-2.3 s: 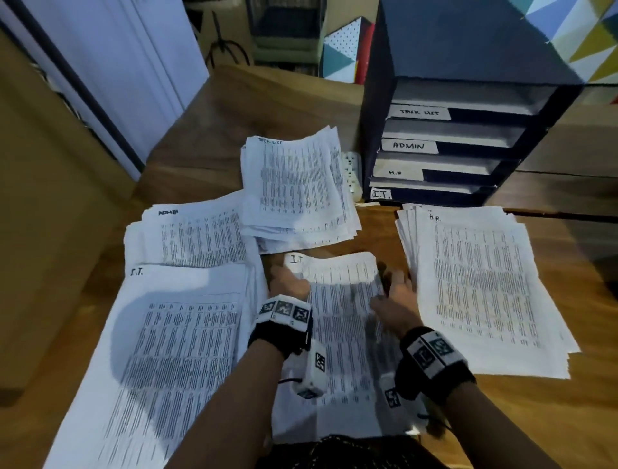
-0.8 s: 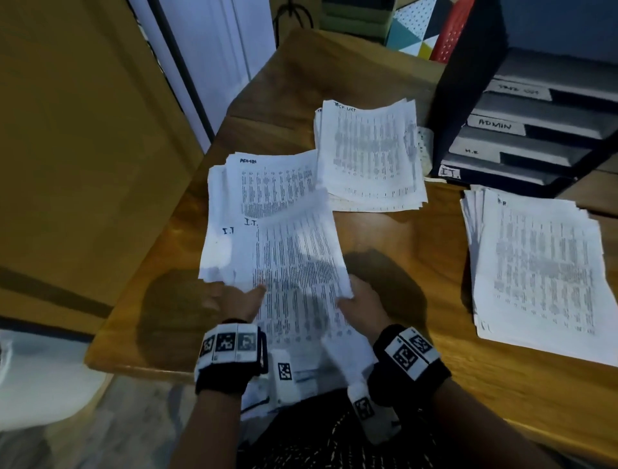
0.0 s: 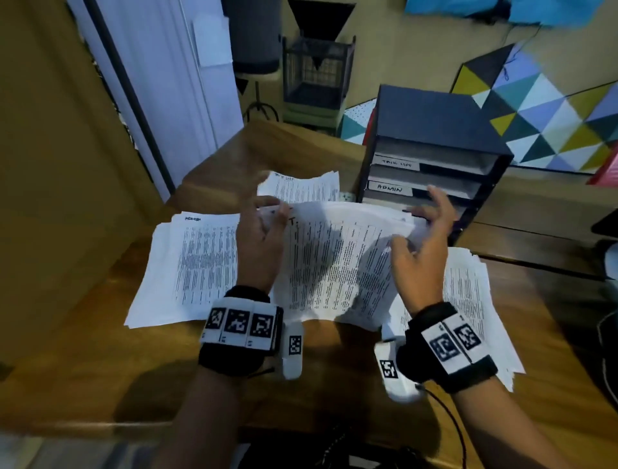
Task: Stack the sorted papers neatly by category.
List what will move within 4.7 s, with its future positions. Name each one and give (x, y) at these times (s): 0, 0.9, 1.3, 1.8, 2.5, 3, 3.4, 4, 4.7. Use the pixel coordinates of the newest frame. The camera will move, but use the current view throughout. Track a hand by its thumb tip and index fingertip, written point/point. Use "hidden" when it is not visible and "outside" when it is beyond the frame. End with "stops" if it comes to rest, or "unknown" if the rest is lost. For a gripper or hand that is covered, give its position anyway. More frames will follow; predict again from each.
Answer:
I.T. paper stack: (338, 263) (342, 257) (339, 268) (322, 316) (315, 315) stops
H.R. paper stack: (468, 295) (468, 295) (468, 295) (468, 295) (468, 295) (439, 292) (519, 201) (486, 260) (520, 262)
left hand: (285, 200)/(276, 178) (309, 258)/(296, 239) (306, 274)/(295, 259) (281, 293)/(273, 281) (379, 280)/(374, 272) (402, 302)/(395, 301) (452, 218)/(434, 204) (434, 224)/(427, 215) (463, 252)/(453, 244)
right hand: (397, 235)/(418, 185) (387, 274)/(404, 248) (375, 303)/(385, 281) (366, 332)/(374, 302) (448, 304)/(450, 304) (483, 313)/(475, 297) (560, 262)/(592, 229) (545, 273)/(583, 234) (563, 291)/(586, 275)

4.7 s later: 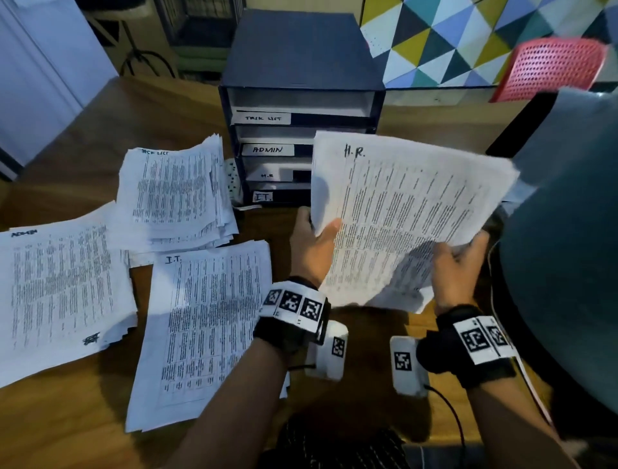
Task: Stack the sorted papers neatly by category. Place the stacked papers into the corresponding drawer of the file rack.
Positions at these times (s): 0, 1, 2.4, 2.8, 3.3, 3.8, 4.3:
I.T. paper stack: (203, 329) (203, 329) (203, 329) (203, 329) (228, 323) (293, 263) (301, 228)
H.R. paper stack: (396, 220) (313, 217) (281, 147) hidden hidden hidden hidden
left hand: (338, 220)/(328, 213) (269, 207)/(269, 212) (263, 177)/(265, 164) (216, 217)/(217, 212) (198, 279)/(158, 292) (252, 270)/(255, 268) (265, 230)/(258, 235)
right hand: (441, 242)/(459, 221) (356, 236)/(352, 224) (343, 156)/(346, 159) (320, 195)/(310, 189) (264, 305)/(263, 310) (336, 249)/(336, 241) (343, 222)/(342, 222)

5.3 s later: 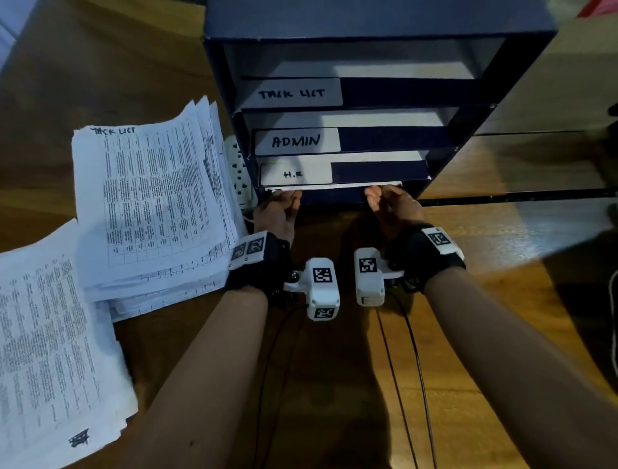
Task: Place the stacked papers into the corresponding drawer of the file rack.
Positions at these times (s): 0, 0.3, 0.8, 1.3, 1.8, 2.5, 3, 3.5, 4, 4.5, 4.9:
Task List paper stack: (154, 205) (154, 205) (158, 205) (137, 176) (288, 184) (394, 430) (376, 296) (370, 331) (373, 337) (364, 300) (363, 231)
left hand: (291, 206)/(288, 195) (282, 214)/(294, 203) (124, 237)/(93, 222) (139, 233)/(133, 234) (196, 301)/(196, 265) (213, 329)/(227, 329) unknown
right hand: (386, 182)/(380, 181) (364, 207)/(358, 195) (210, 214)/(228, 226) (222, 225)/(219, 202) (395, 348)/(432, 278) (546, 385)/outside (472, 289)/(495, 262) (480, 280)/(495, 264) (450, 322)/(486, 276) (401, 326)/(429, 304) (448, 218)/(458, 197)

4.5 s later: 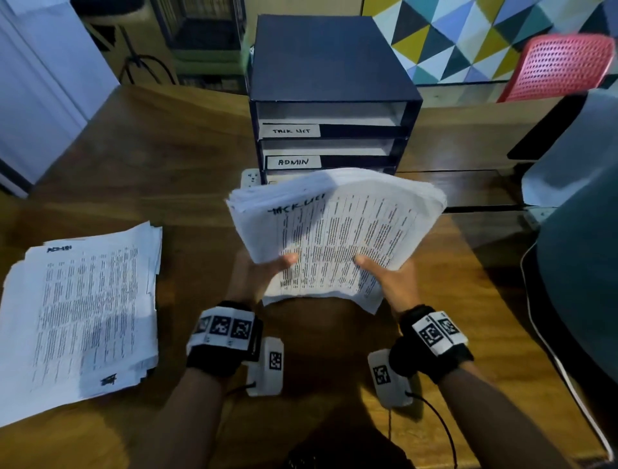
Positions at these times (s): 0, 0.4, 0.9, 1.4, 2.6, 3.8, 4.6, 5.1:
Task List paper stack: (333, 237) (333, 203) (340, 160) (327, 118) stops
Admin paper stack: (82, 314) (82, 314) (82, 314) (82, 314) (88, 316) (282, 233) (322, 244) (333, 199)
left hand: (299, 256)/(289, 236) (281, 187)/(275, 192) (279, 134)/(273, 145) (273, 134)/(250, 112) (115, 257)/(115, 252) (225, 219)/(212, 209) (277, 238)/(276, 234) (285, 177)/(283, 185)
right hand: (358, 257)/(371, 235) (381, 193)/(388, 183) (398, 204)/(388, 195) (375, 126)/(377, 123) (184, 267)/(176, 272) (310, 246)/(334, 220) (365, 238)/(370, 230) (388, 224)/(380, 222)

